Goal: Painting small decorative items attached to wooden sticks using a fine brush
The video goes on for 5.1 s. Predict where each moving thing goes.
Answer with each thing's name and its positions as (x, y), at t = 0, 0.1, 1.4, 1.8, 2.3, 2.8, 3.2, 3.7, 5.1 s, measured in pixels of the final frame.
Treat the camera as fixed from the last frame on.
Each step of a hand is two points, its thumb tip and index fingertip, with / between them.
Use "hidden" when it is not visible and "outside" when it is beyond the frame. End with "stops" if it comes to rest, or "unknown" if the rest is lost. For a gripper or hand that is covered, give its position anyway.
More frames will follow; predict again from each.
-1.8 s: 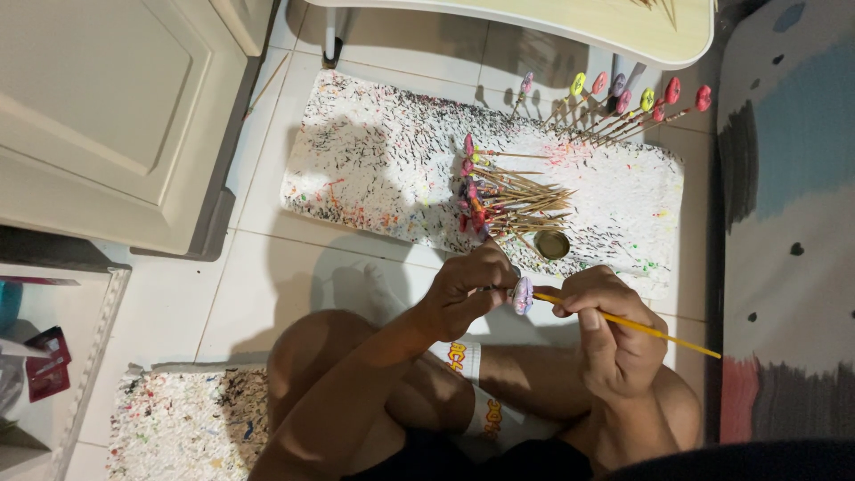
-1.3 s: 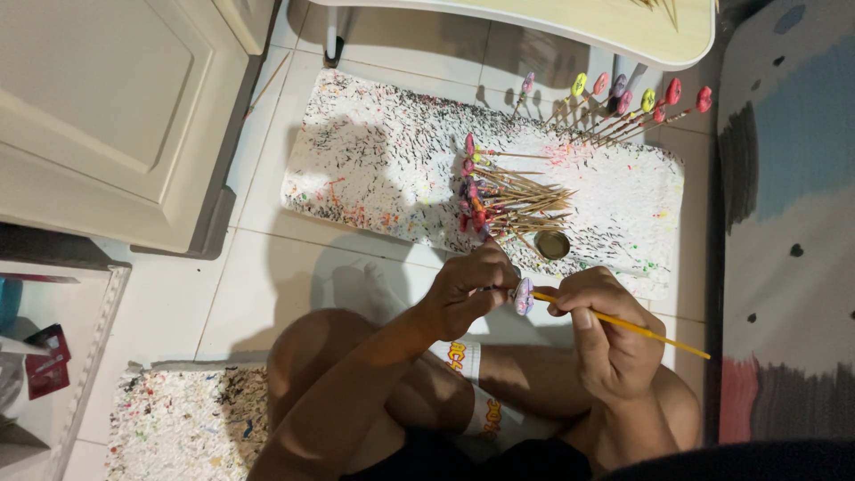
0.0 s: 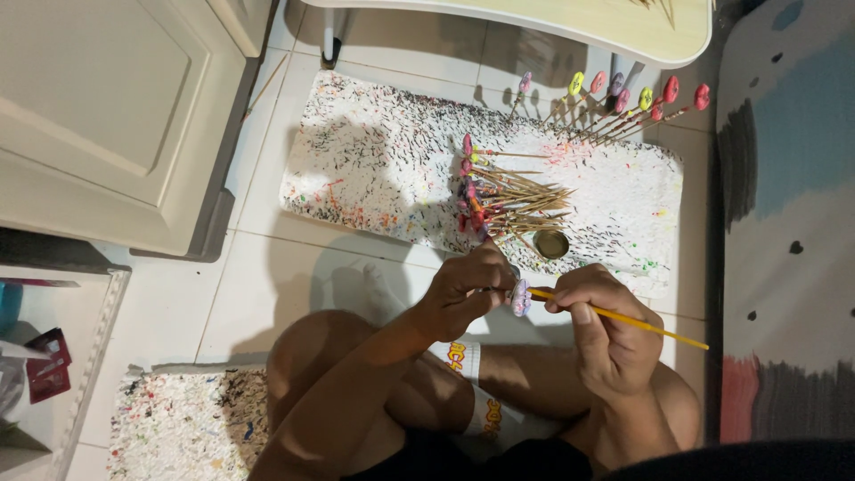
yellow fine paintbrush: (617, 317) (622, 317) (612, 321) (603, 333) (596, 332) (591, 334) (595, 333) (593, 335) (620, 333)
stick with lilac ornament: (518, 297) (519, 297) (510, 289) (510, 286) (509, 284) stops
left hand: (501, 298)/(503, 303) (502, 300)/(507, 300) (494, 290)/(496, 303) (491, 291)/(502, 294) (491, 291)/(502, 296) (490, 290)/(501, 298) (486, 292)/(496, 298) (488, 289)/(496, 299) (491, 285)/(504, 282)
right hand: (575, 302)/(560, 302) (580, 302)/(567, 302) (573, 311)/(564, 305) (563, 313)/(553, 314) (554, 313)/(545, 309) (549, 315)/(540, 315) (553, 312)/(543, 312) (553, 316)/(541, 317) (604, 330)/(561, 330)

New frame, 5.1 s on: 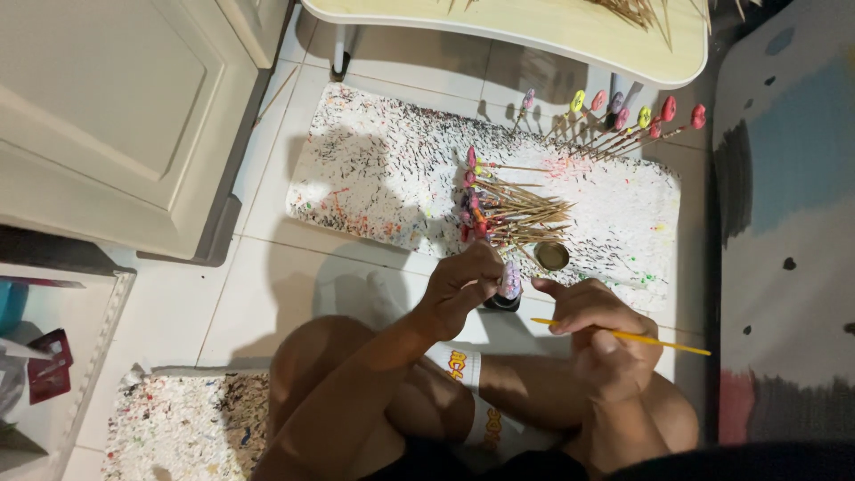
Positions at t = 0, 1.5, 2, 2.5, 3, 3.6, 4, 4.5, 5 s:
yellow fine paintbrush: (621, 335) (598, 301) (594, 304) (589, 306) (584, 305) (600, 305) (598, 291) stops
stick with lilac ornament: (509, 281) (528, 285) stops
left hand: (493, 287)/(506, 284) (520, 284)/(545, 280) (520, 284)/(543, 281) (519, 282)/(538, 284) (518, 283)/(538, 283) (517, 281)/(539, 283) (518, 273)/(536, 273) stops
right hand: (606, 332)/(562, 332) (562, 283)/(565, 274) (559, 284)/(560, 274) (556, 287)/(557, 279) (553, 288)/(554, 278) (568, 289)/(567, 280) (568, 271)/(562, 269) stops

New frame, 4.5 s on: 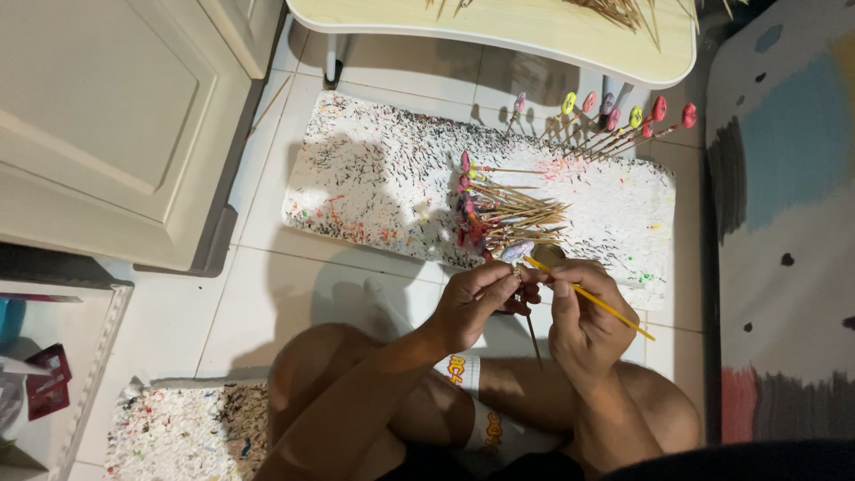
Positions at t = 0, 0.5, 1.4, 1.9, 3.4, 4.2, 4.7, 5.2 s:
yellow fine paintbrush: (590, 297) (593, 293) (599, 286) (594, 300) (570, 300) (576, 300) (573, 305) (562, 303)
left hand: (511, 281)/(529, 282) (512, 281)/(531, 281) (513, 282)/(532, 282) (513, 286)/(514, 277) (511, 291)/(510, 281) (515, 288)/(511, 282) (519, 287)/(514, 281) (516, 287)/(507, 285)
right hand: (561, 275)/(556, 274) (565, 271)/(558, 270) (576, 267)/(568, 266) (569, 287)/(568, 278) (544, 284)/(542, 276) (550, 276)/(543, 276) (548, 286)/(542, 284) (538, 281)/(532, 279)

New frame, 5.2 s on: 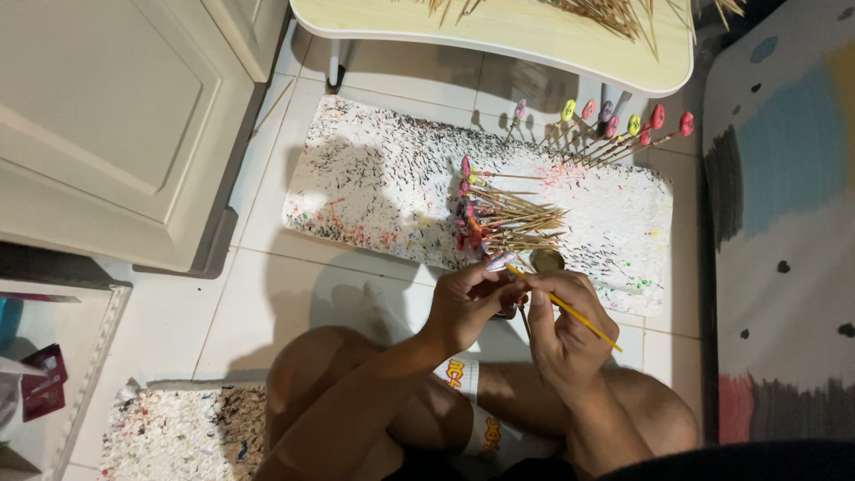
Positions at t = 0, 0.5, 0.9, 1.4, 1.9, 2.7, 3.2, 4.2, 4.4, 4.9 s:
yellow fine paintbrush: (562, 306) (556, 309) (557, 311) (548, 312) (542, 314) (505, 278) (506, 274) (575, 186) hidden hidden
stick with lilac ornament: (512, 290) (507, 280) (506, 278) (503, 273) (503, 272) (504, 279) (507, 284) (507, 91) (511, 81) (518, 70)
left hand: (516, 290)/(508, 289) (517, 291)/(509, 291) (514, 295)/(508, 294) (510, 293)/(510, 289) (510, 296)/(510, 288) (494, 272)/(482, 274) (505, 277)/(497, 274) (509, 98)/(507, 85) (510, 91)/(509, 83) (514, 77)/(514, 71)
right hand: (538, 284)/(532, 282) (529, 288)/(526, 286) (526, 293)/(528, 285) (517, 297)/(519, 288) (512, 298)/(516, 286) (482, 284)/(481, 260) (495, 279)/(485, 255) (566, 178)/(566, 156) (558, 166)/(564, 156) (553, 159)/(558, 158)

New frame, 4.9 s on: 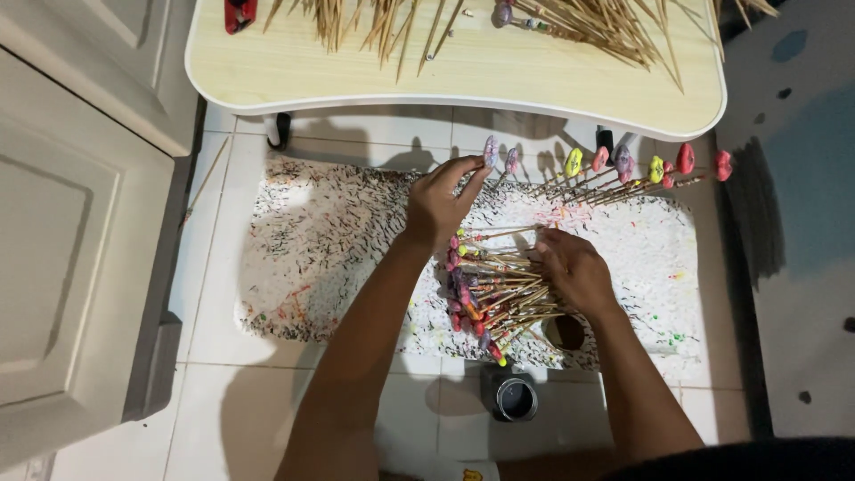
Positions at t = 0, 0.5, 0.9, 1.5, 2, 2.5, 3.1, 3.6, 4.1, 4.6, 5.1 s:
yellow fine paintbrush: hidden hidden hidden hidden (578, 289) (563, 410) outside outside outside outside (524, 429)
stick with lilac ornament: (485, 163) (487, 165) (483, 170) (488, 168) (462, 186) stops
left hand: (482, 171)/(481, 165) (485, 175)/(482, 170) (482, 180)/(481, 175) (483, 185)/(482, 175) (452, 210)/(447, 192) (388, 408)/(370, 375) outside outside outside outside (382, 459)/(389, 416)
right hand: (539, 248)/(544, 239) (540, 250)/(545, 237) (541, 250)/(546, 239) (551, 254)/(551, 236) (583, 290)/(569, 269) (549, 396)/(543, 376) outside outside outside outside (540, 440)/(532, 434)

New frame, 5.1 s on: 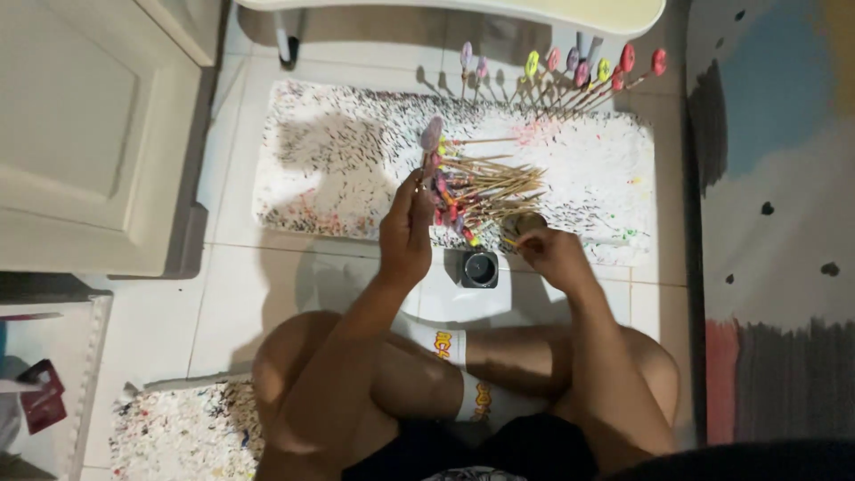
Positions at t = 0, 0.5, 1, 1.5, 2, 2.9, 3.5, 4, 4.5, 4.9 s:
yellow fine paintbrush: (516, 244) (517, 245) (520, 245) (518, 259) (511, 259) (503, 261) (597, 210) (563, 265) (554, 269) (562, 266)
stick with lilac and pink ornament: (429, 147) (417, 130) (411, 136) (427, 161) (428, 163) (439, 167) (457, 200) (461, 227) stops
left hand: (416, 199)/(422, 174) (416, 183)/(426, 166) (415, 183)/(430, 167) (425, 191)/(438, 184) (425, 191)/(447, 195) (438, 202)/(460, 191) (453, 221)/(464, 235) (460, 244)/(476, 250) (462, 247)/(480, 253) (461, 247)/(468, 266)
right hand: (528, 253)/(522, 248) (517, 253)/(514, 252) (516, 270)/(506, 234) (519, 254)/(502, 259) (507, 261)/(501, 263) (505, 265)/(497, 262) (614, 209)/(579, 201) (526, 264)/(520, 259) (515, 263)/(510, 262) (528, 257)/(519, 257)

